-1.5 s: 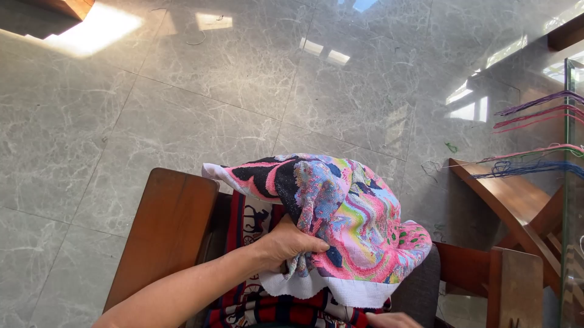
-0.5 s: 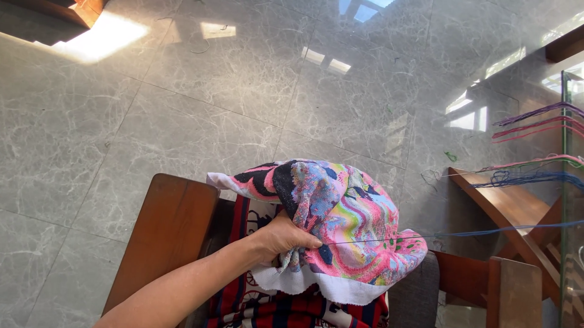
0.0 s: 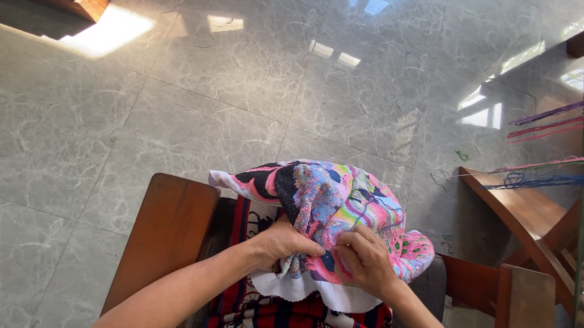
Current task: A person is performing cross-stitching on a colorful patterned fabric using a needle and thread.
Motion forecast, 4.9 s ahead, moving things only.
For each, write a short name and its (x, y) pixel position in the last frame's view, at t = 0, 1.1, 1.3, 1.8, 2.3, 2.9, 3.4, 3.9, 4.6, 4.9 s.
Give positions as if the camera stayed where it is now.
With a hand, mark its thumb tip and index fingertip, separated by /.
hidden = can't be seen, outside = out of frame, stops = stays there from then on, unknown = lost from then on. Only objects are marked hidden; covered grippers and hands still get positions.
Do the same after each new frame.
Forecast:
needle with blue thread: (336, 248) (335, 257) (334, 257) (332, 256) (332, 256) (331, 257) (338, 260) stops
right hand: (340, 244)/(340, 244) (343, 264)/(340, 255) (342, 263)/(338, 254) (341, 260)/(336, 254) (339, 259)/(337, 255) (339, 259)/(337, 258) (344, 264)/(342, 260) (342, 266)/(339, 259) (344, 263)/(342, 256) (347, 264)/(343, 261)

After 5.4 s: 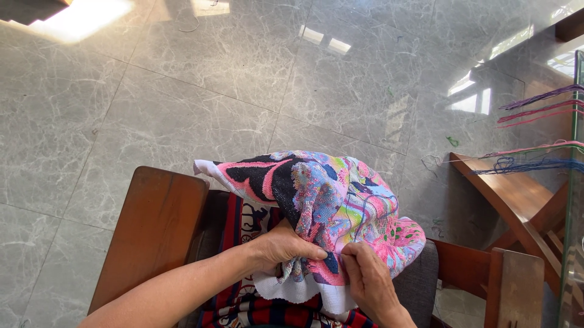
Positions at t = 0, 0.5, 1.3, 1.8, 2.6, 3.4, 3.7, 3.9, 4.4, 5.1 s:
needle with blue thread: (339, 253) (331, 250) (463, 242) (451, 284) (325, 273) (329, 257) (328, 257) (327, 257) (326, 257) (323, 252)
left hand: (326, 258)/(332, 239) (323, 258)/(332, 239) (312, 254)/(317, 240) (312, 255)/(317, 246) (323, 259)/(323, 241) (321, 258)/(325, 238) (321, 258)/(325, 238) (320, 258)/(323, 239) (321, 259)/(322, 234) (317, 255)/(314, 232)
right hand: (344, 257)/(342, 254) (332, 253)/(333, 243) (478, 236)/(486, 221) (500, 259)/(498, 236) (328, 276)/(329, 274) (337, 264)/(336, 252) (335, 264)/(334, 254) (336, 264)/(333, 254) (336, 261)/(330, 255) (329, 255)/(326, 248)

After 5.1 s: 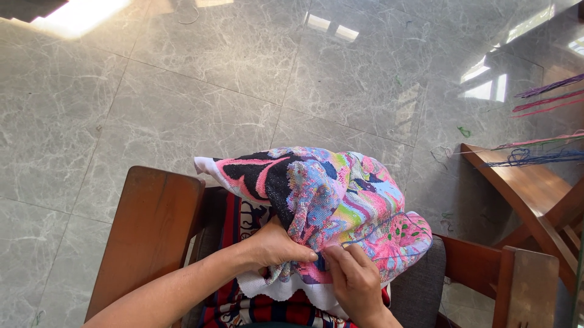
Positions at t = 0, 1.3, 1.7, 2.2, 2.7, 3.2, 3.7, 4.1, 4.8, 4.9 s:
needle with blue thread: (322, 252) (329, 255) (329, 254) (329, 253) (326, 247) (323, 243) (359, 222) (327, 246) (332, 255) (326, 255)
left hand: (316, 255)/(314, 230) (324, 256)/(330, 238) (323, 257)/(332, 242) (314, 263)/(319, 251) (308, 253)/(313, 244) (309, 255)/(314, 246) (309, 256)/(313, 246) (317, 255)/(319, 239) stops
right hand: (329, 255)/(326, 248) (333, 258)/(331, 254) (334, 255)/(334, 252) (344, 248)/(341, 248) unknown

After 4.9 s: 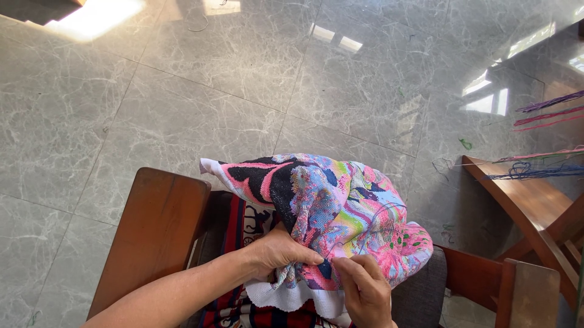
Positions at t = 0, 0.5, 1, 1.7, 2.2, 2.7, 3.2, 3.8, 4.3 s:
left hand: (324, 262)/(326, 246) (323, 262)/(327, 244) (323, 262)/(324, 250) (314, 267)/(313, 252) (311, 267)/(306, 251) (312, 268)/(308, 255) (312, 268)/(310, 253) (318, 262)/(316, 244) (318, 265)/(320, 250)
right hand: (340, 268)/(336, 260) (336, 266)/(332, 257) (334, 265)/(328, 258) (326, 261)/(322, 261) (330, 263)/(327, 261) (327, 265)/(325, 260) (327, 264)/(324, 260) (330, 264)/(327, 260) (332, 265)/(328, 261)

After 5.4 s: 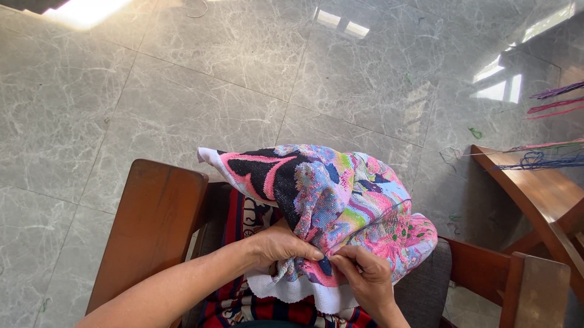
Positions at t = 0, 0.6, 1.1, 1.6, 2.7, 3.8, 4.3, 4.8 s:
needle with blue thread: (329, 257) (329, 257) (328, 258) (327, 258) (331, 256) (380, 291) hidden hidden
left hand: (322, 260)/(329, 248) (321, 260)/(328, 247) (321, 260)/(328, 246) (320, 260)/(327, 244) (325, 260)/(328, 243) (312, 268)/(320, 253) (308, 264)/(311, 253) (307, 262)/(306, 257)
right hand: (334, 258)/(335, 258) (341, 266)/(333, 254) (340, 268)/(331, 254) (338, 264)/(329, 256) (338, 259)/(336, 257) (398, 305)/(406, 316) unknown

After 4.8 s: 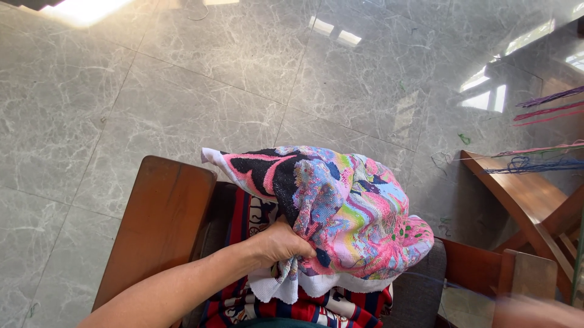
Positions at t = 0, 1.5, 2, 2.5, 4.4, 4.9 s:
needle with blue thread: hidden (330, 249) (333, 250) (329, 251) (345, 255) hidden
left hand: (314, 257)/(313, 252) (317, 257)/(316, 251) (325, 256)/(320, 248) (323, 249)/(325, 243) (323, 262)/(327, 246) (315, 257)/(318, 248)

